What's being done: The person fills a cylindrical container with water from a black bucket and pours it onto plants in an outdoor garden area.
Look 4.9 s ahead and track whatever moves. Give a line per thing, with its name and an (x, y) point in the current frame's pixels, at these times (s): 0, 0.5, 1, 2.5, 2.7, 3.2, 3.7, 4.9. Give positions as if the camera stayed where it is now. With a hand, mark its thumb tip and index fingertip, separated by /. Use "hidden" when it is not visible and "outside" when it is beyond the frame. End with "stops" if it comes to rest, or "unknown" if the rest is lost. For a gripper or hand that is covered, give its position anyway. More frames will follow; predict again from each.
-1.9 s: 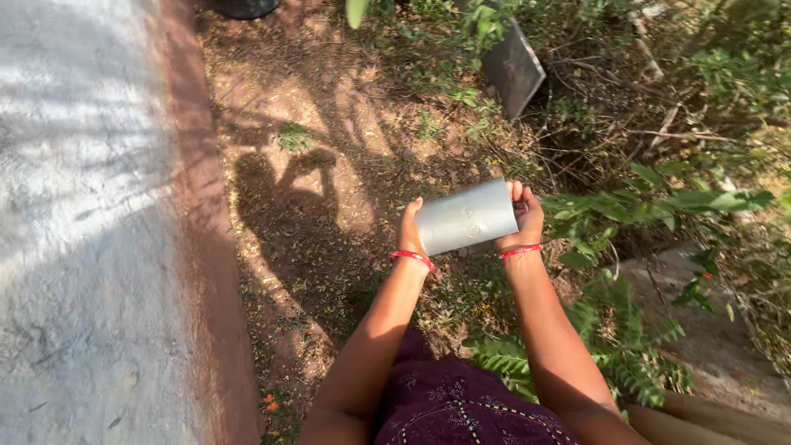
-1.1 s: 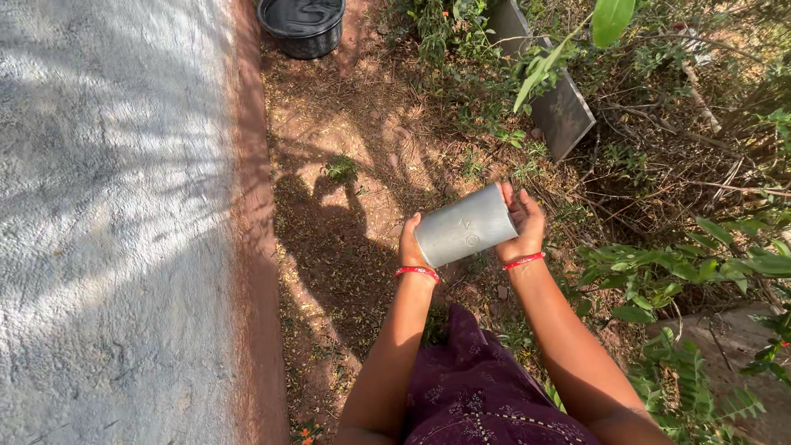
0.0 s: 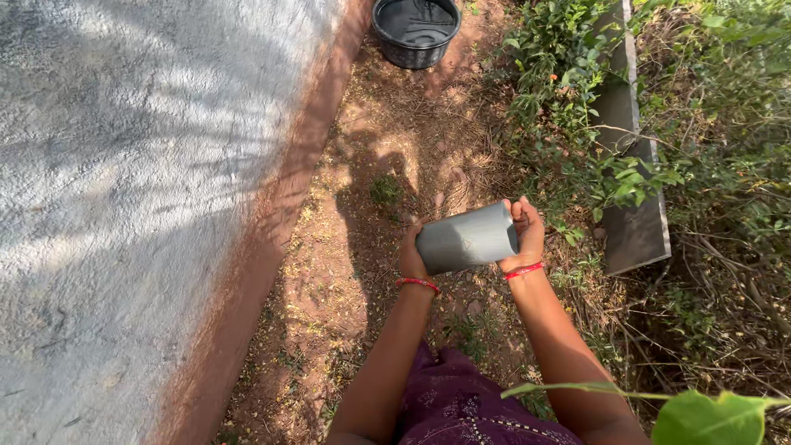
gray cylindrical container: (466, 237) (425, 172) (408, 133) (478, 47) (469, 25) (442, 5) outside outside
left hand: (415, 226)/(425, 219) (377, 161)/(389, 158) (367, 127)/(378, 127) (442, 34)/(449, 39) (434, 13)/(443, 19) outside/(416, 8) outside outside
right hand: (524, 200)/(519, 209) (472, 136)/(468, 139) (451, 95)/(447, 105) (517, 22)/(511, 21) (508, 3)/(502, 2) outside outside outside

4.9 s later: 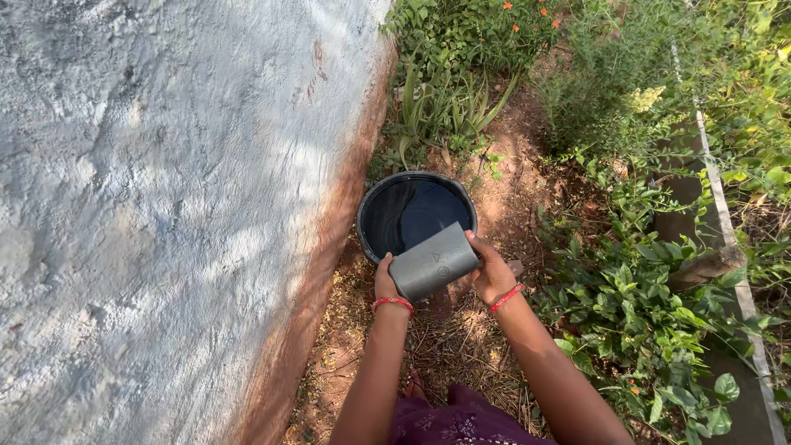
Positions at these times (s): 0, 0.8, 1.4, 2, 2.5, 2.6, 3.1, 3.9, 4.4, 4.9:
gray cylindrical container: (434, 262) (415, 208) (420, 187) (420, 208) (410, 216) (408, 220) (402, 230) (415, 241) (416, 212) (411, 174)
left hand: (389, 255)/(400, 259) (375, 209)/(379, 225) (387, 190)/(395, 203) (396, 210)/(396, 227) (394, 215)/(386, 231) (395, 220)/(384, 234) (405, 236)/(388, 242) (403, 239)/(409, 249) (397, 216)/(412, 226) (391, 180)/(406, 195)
right hand: (475, 237)/(466, 236) (439, 174)/(434, 184) (433, 161)/(434, 170) (425, 194)/(433, 185) (413, 202)/(421, 198) (411, 208)/(420, 204) (403, 222)/(411, 218) (416, 238)/(419, 229) (415, 213)/(419, 210) (407, 172)/(414, 170)

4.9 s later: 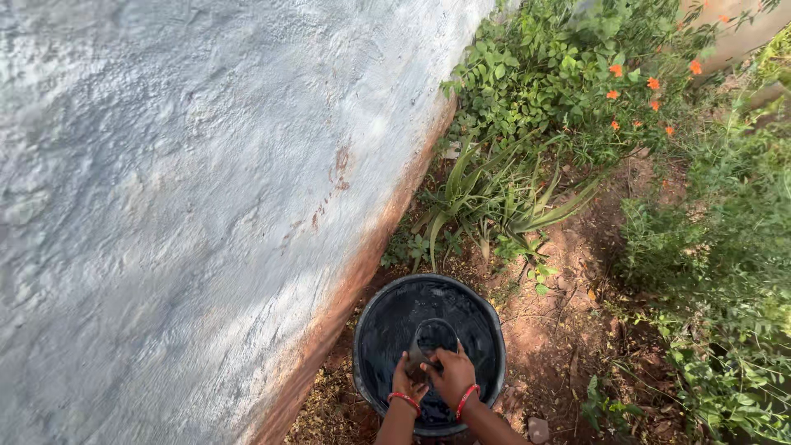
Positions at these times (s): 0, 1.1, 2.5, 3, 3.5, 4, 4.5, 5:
gray cylindrical container: (430, 349) (381, 379) outside outside outside outside outside hidden
left hand: (401, 344)/(418, 357) (346, 375)/(377, 354) outside outside outside outside outside outside
right hand: (424, 362)/(435, 360) (374, 371)/(377, 372) outside outside outside unknown

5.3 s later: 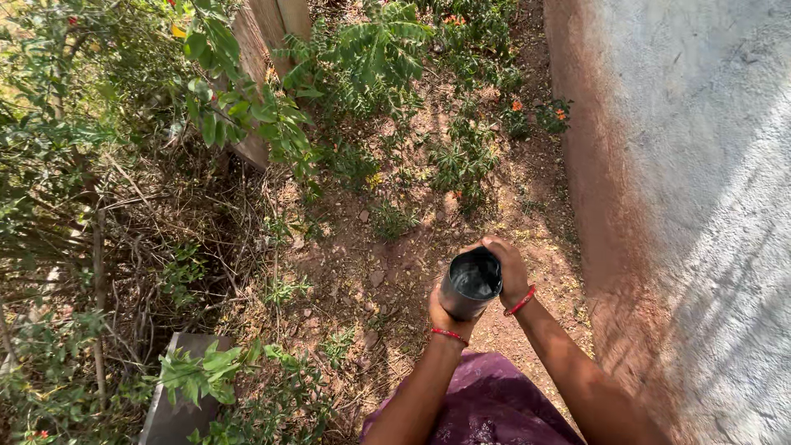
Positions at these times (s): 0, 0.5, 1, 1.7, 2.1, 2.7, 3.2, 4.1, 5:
gray cylindrical container: (471, 283) (466, 233) (491, 156) (467, 79) (440, 51) (437, 35) (444, 7) outside outside
left hand: (440, 282)/(462, 268) (434, 240)/(455, 229) (457, 170)/(475, 163) (432, 97)/(449, 97) (413, 68)/(428, 70) (410, 51)/(425, 53) (422, 22)/(434, 27) outside outside
right hand: (488, 244)/(478, 250) (485, 186)/(463, 195) (514, 105)/(494, 116) (490, 28)/(475, 31) outside/(443, 2) outside outside outside outside

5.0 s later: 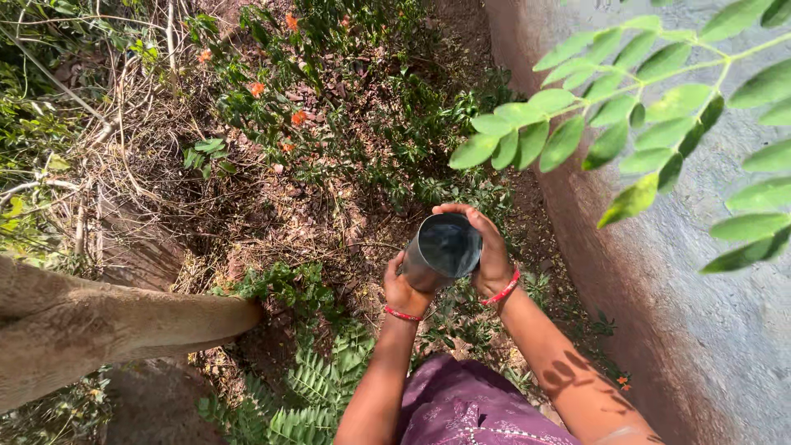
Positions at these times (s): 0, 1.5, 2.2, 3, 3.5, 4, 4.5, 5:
gray cylindrical container: (441, 252) (454, 143) (427, 122) (389, 99) (401, 102) (427, 118) (453, 162) (480, 170)
left hand: (399, 253)/(423, 241) (409, 135)/(426, 141) (376, 114)/(394, 124) (336, 100)/(356, 106) (348, 97)/(368, 107) (375, 110)/(394, 118) (399, 150)/(422, 157) (427, 155)/(451, 161)
right hand: (473, 210)/(445, 209) (504, 98)/(493, 92) (469, 77)/(452, 70) (414, 46)/(401, 44) (436, 54)/(422, 51) (458, 72)/(445, 73) (498, 118)/(481, 108) (522, 133)/(507, 130)

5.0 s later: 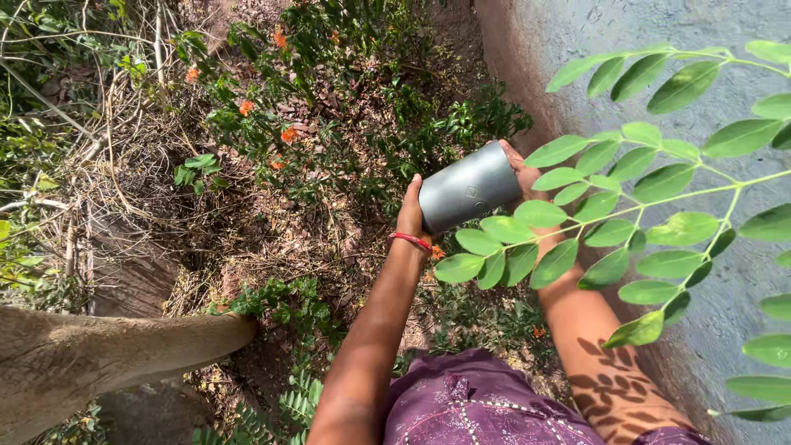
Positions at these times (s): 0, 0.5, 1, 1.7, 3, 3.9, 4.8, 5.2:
gray cylindrical container: (470, 187) (489, 181) (495, 175) (507, 169) (497, 210) (544, 226) (558, 230) (549, 227)
left hand: (415, 173)/(440, 178) (440, 171)/(466, 175) (445, 178)/(461, 174) (457, 153)/(478, 160) (448, 195)/(464, 192) (498, 205)/(510, 210) (514, 209)/(527, 212) (495, 213)/(509, 213)
right hand: (512, 147)/(497, 144) (540, 159)/(527, 158) (537, 137)/(525, 139) (550, 131)/(540, 136) (546, 179)/(532, 170) (590, 202)/(577, 197) (600, 212)/(589, 207) (603, 194)/(584, 182)

